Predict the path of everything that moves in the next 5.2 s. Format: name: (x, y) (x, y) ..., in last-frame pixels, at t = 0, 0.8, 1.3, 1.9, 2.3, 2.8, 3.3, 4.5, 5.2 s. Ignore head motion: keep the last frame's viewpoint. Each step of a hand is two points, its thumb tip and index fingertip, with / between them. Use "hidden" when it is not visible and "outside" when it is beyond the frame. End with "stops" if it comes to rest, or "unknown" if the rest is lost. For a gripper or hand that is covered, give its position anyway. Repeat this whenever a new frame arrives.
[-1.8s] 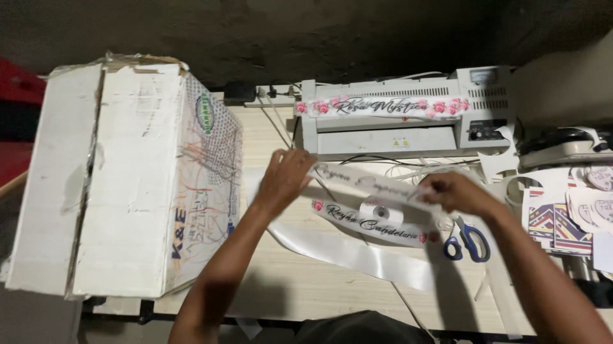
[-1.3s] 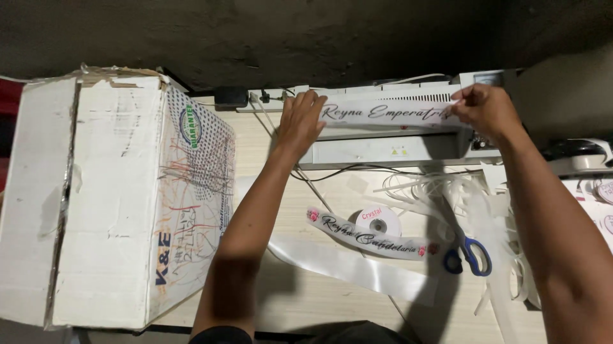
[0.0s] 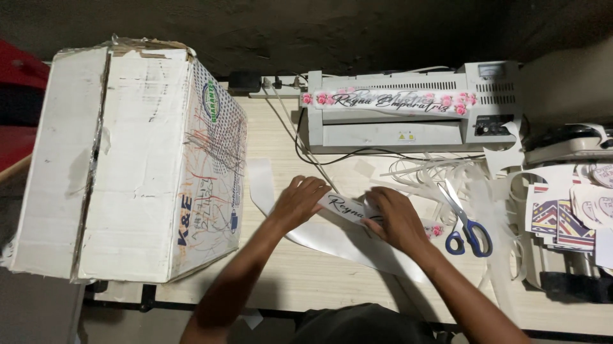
Reyna Candelaria printed strip: (368, 216) (394, 105) (389, 94) (389, 94) (389, 94) (389, 94) hidden hidden hidden
Reyna Del Santisimo Rosario printed strip: hidden (381, 212) (381, 212) (376, 214) (372, 210) (378, 179) (397, 89) (393, 91) (393, 91)
Reyna Del Santisimo Rosario printed strip: hidden hidden hidden hidden hidden (379, 212) (379, 212) (396, 109) (386, 98)
left hand: (322, 208)/(329, 188) (332, 113)/(335, 87) (333, 141)/(336, 123) (322, 209)/(328, 189) (319, 201)/(325, 183) (314, 171)/(319, 155) (327, 96)/(330, 76) (347, 121)/(352, 93) (295, 201)/(271, 179)
right hand: (365, 221)/(369, 195) (460, 109)/(459, 103) (410, 161)/(412, 142) (376, 228)/(376, 205) (360, 218)/(364, 185) (416, 203)/(410, 190) (457, 100)/(458, 89) (452, 115)/(450, 108) (397, 231)/(393, 218)

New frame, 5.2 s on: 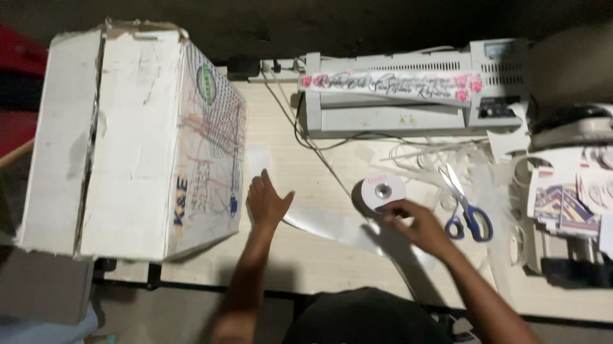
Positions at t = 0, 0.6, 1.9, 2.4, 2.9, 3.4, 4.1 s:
cut length of white satin ribbon: (330, 226) (367, 235) (358, 231) stops
spool of white satin ribbon: (382, 192) (382, 192) (369, 190) (355, 186) (334, 185) (333, 182) (385, 164)
left hand: (290, 191)/(266, 169) (290, 216)/(288, 214) (370, 196)/(350, 171) (351, 208)/(337, 164) (339, 203)/(332, 162) (322, 201)/(321, 166) (381, 190)/(369, 165)
right hand: (390, 221)/(386, 208) (326, 245)/(321, 228) (361, 217)/(390, 174) (377, 181)/(369, 178) (400, 166)/(402, 169) (468, 143)/(459, 142) (422, 161)/(419, 164)

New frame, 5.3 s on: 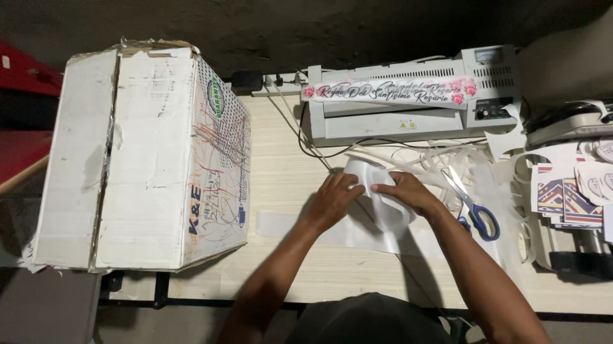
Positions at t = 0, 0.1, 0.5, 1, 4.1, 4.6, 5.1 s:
spool of white satin ribbon: (360, 182) (360, 180) (368, 182) (373, 185) (380, 167) (397, 182) (383, 173)
left hand: (349, 193)/(360, 189) (349, 190)/(356, 187) (353, 199)/(354, 189) (369, 194)/(356, 169) (370, 188)/(374, 169) (380, 193)/(384, 173) (362, 165)/(359, 152)
right hand: (374, 190)/(380, 187) (377, 190)/(381, 193) (384, 167)/(382, 172) (413, 145)/(408, 150) unknown

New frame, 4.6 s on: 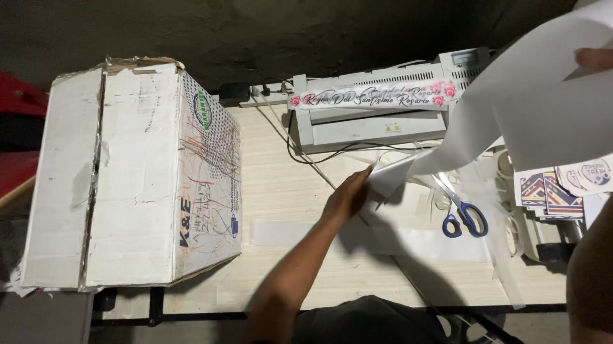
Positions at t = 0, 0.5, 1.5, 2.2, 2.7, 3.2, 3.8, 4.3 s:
cut length of white satin ribbon: (369, 240) (369, 240) (369, 240) (369, 240) (369, 240) (369, 240) (369, 240) (353, 222)
spool of white satin ribbon: (382, 179) (367, 170) (362, 154) (362, 171) (377, 174) (405, 162) (408, 149) (399, 152)
left hand: (367, 190)/(369, 170) (348, 164)/(345, 153) (356, 173)/(361, 167) (138, 120)/(121, 116) (154, 120)/(146, 115) (137, 111)/(131, 110) (311, 169)/(326, 163) (256, 155)/(250, 139)

